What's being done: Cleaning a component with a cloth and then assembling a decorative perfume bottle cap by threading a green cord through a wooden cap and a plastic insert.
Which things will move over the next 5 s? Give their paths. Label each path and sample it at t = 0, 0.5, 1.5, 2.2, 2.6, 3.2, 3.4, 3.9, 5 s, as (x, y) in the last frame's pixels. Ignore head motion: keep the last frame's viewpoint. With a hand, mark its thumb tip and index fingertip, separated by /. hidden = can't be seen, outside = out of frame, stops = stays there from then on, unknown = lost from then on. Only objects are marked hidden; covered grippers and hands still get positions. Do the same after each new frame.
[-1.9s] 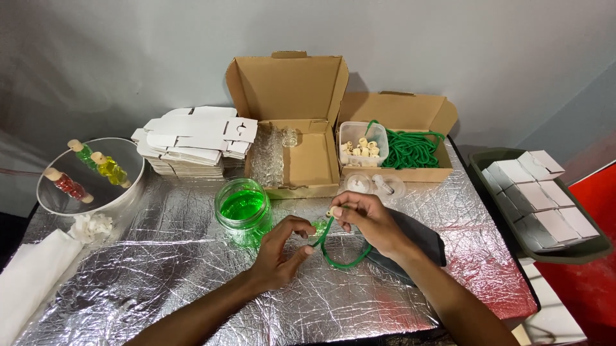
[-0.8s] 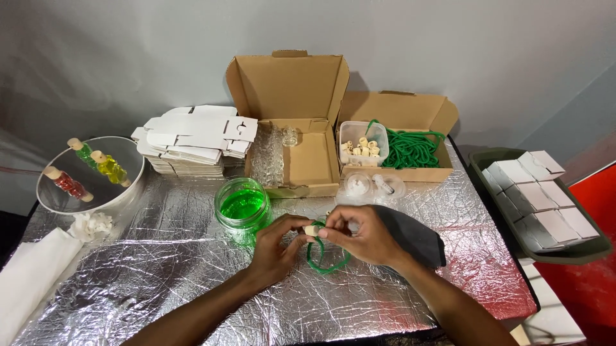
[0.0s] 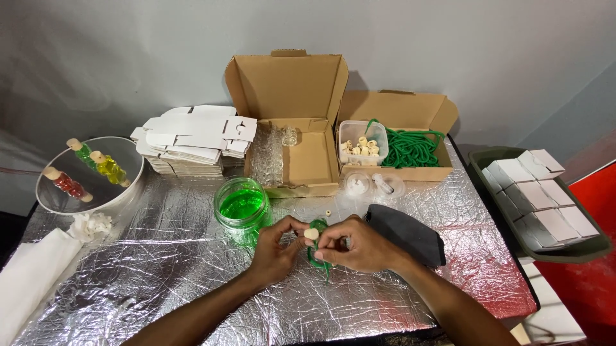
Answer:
wooden bottle cap: (311, 234) (304, 226) (306, 233) (306, 232) (310, 233) (317, 241) (314, 237) (293, 222) (281, 226)
green cord: (319, 256) (317, 264) (306, 274) (310, 265) (315, 269) (339, 269) (343, 255) (316, 238) (323, 206)
left hand: (313, 238)/(312, 235) (308, 231)/(307, 227) (303, 235)/(312, 236) (303, 234)/(311, 237) (308, 236)/(314, 234) (315, 245)/(321, 238) (315, 243)/(317, 236) (291, 225)/(299, 215) (283, 230)/(276, 221)
right hand: (316, 257)/(321, 261) (336, 309)/(339, 307) (318, 235)/(313, 226) (336, 215)/(336, 219) (313, 254)/(307, 243) (316, 259)/(305, 240) (322, 235)/(310, 237) (330, 259)/(335, 272) (364, 184)/(355, 186)

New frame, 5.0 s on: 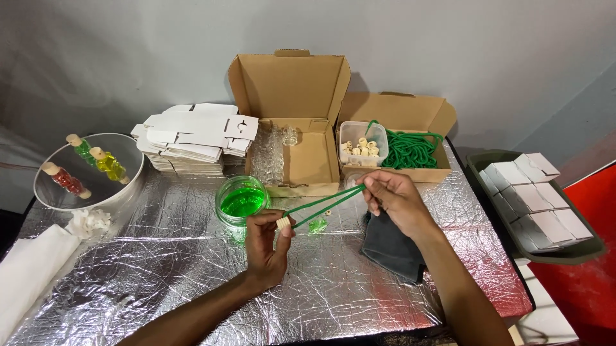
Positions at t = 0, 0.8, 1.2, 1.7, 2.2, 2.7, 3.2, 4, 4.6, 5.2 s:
wooden bottle cap: (284, 223) (312, 237) (317, 247) (319, 250) (317, 247) (320, 256) (317, 265) (312, 256) (312, 234) (309, 242)
green cord: (325, 204) (347, 204) (358, 223) (349, 213) (351, 209) (353, 215) (353, 218) (352, 217) (353, 201) (351, 208)
left hand: (286, 228)/(279, 219) (316, 246)/(311, 229) (321, 257)/(329, 227) (328, 264)/(331, 234) (326, 258)/(330, 235) (327, 270)/(334, 245) (324, 281)/(333, 259) (322, 264)/(319, 269) (319, 241)/(317, 249) (318, 246)/(324, 248)
right hand: (366, 183)/(357, 185) (373, 189)/(366, 185) (354, 192)/(347, 202) (373, 177)/(367, 184) (381, 174)/(377, 179) (379, 179)/(371, 181) (383, 178)/(378, 182) (386, 176)/(380, 176) (390, 168)/(389, 168) (400, 163)/(395, 160)

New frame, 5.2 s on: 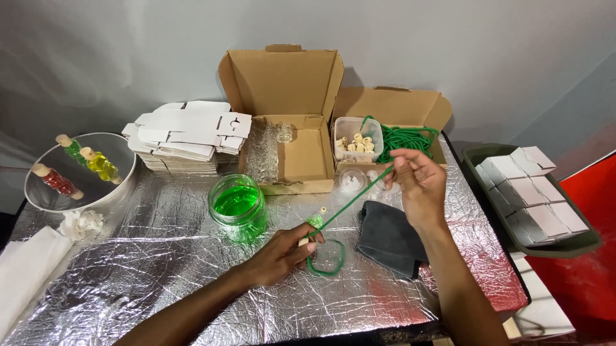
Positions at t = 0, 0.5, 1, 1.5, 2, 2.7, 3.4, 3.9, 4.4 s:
wooden bottle cap: (304, 241) (303, 240) (302, 239) (296, 225) (292, 225) (297, 227) (286, 223) (283, 218) (276, 222)
green cord: (346, 207) (335, 268) (324, 234) (320, 222) (320, 213) (338, 204) (333, 200) stops
left hand: (313, 245)/(320, 246) (311, 246)/(310, 238) (311, 244)/(307, 235) (303, 228)/(300, 221) (300, 229)/(303, 228) (299, 230)/(302, 239) (293, 224)/(296, 233) (290, 216)/(298, 218) (280, 225)/(277, 216)
right hand: (396, 160)/(390, 157) (336, 233)/(331, 192) (323, 238)/(308, 227) (319, 225)/(315, 233) (338, 204)/(338, 214) (369, 179)/(376, 190) (375, 179)/(377, 174) (385, 171)/(382, 167) (387, 167)/(383, 173)

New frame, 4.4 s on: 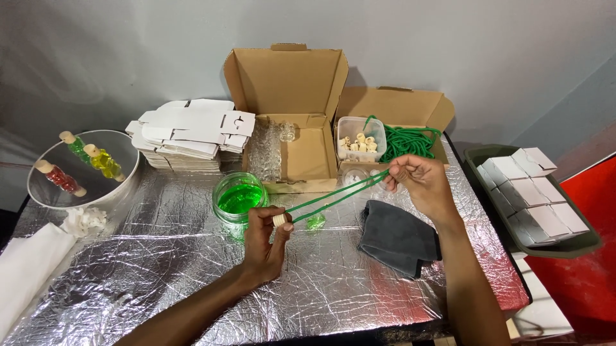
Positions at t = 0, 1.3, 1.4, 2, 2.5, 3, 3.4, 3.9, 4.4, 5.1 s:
wooden bottle cap: (280, 220) (283, 225) (281, 222) (309, 241) (308, 240) (307, 241) (310, 248) (305, 239) (307, 234) (304, 231)
green cord: (338, 195) (340, 198) (338, 200) (325, 239) (329, 239) (327, 238) (329, 244) (319, 249) (330, 244) (326, 242)
left hand: (284, 223)/(281, 213) (291, 226)/(281, 226) (289, 224)/(280, 224) (316, 251)/(314, 239) (297, 250)/(311, 236) (306, 246)/(309, 239) (310, 251)/(312, 247) (307, 241)/(307, 237) (309, 238)/(311, 230) (307, 235)/(308, 227)
right hand: (390, 166)/(387, 172) (409, 152)/(403, 161) (403, 156)/(397, 167) (301, 272)/(296, 217) (314, 255)/(309, 232) (315, 239)/(315, 230) (319, 246)/(316, 242) (318, 237)/(315, 235) (319, 248)/(311, 225) (323, 234)/(306, 229)

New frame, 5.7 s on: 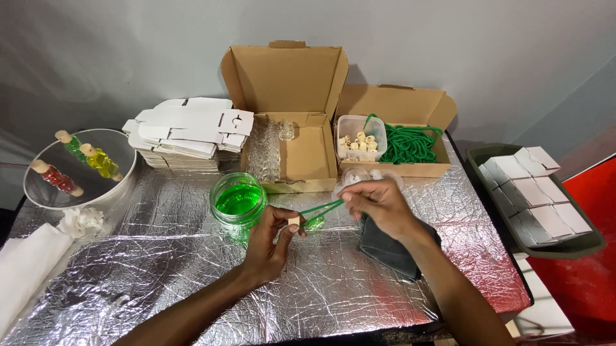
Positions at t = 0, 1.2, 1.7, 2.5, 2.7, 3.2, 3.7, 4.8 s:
wooden bottle cap: (294, 221) (299, 228) (301, 234) (310, 237) (309, 235) (311, 237) (311, 239) (308, 229)
green cord: (324, 209) (345, 212) (344, 215) (334, 257) (336, 259) (330, 252) (330, 255) (322, 232)
left hand: (295, 225)/(295, 218) (301, 232)/(302, 226) (302, 236)/(304, 232) (312, 242)/(316, 234) (312, 238)/(315, 231) (314, 240)/(314, 234) (313, 242)/(316, 237) (310, 234)/(308, 227)
right hand: (344, 202)/(339, 199) (378, 171)/(375, 181) (394, 163)/(387, 175) (313, 254)/(315, 222) (315, 244)/(312, 226) (320, 234)/(315, 231) (319, 237)/(321, 239) (302, 251)/(305, 212)

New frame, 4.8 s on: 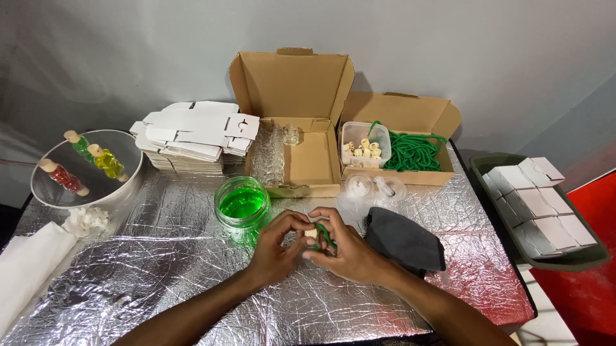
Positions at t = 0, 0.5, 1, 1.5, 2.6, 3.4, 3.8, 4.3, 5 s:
wooden bottle cap: (311, 234) (311, 235) (300, 227) (294, 222) (296, 223) (308, 232) (312, 236) (349, 221) (346, 232)
green cord: (325, 236) (331, 230) (334, 212) (342, 200) (350, 196) (328, 231) (331, 236) (354, 236) (355, 242)
left hand: (313, 239)/(311, 231) (310, 239)/(314, 232) (303, 231)/(302, 225) (295, 225)/(294, 218) (296, 225)/(297, 219) (311, 238)/(307, 231) (318, 246)/(306, 240) (310, 233)/(307, 216) (311, 244)/(316, 213)
right hand: (305, 255)/(308, 216) (323, 238)/(328, 251) (365, 198)/(368, 217) (387, 173)/(386, 180) (401, 164)/(400, 167) (338, 234)/(337, 210) (319, 247)/(309, 231) (351, 231)/(344, 223) (349, 242)/(342, 234)

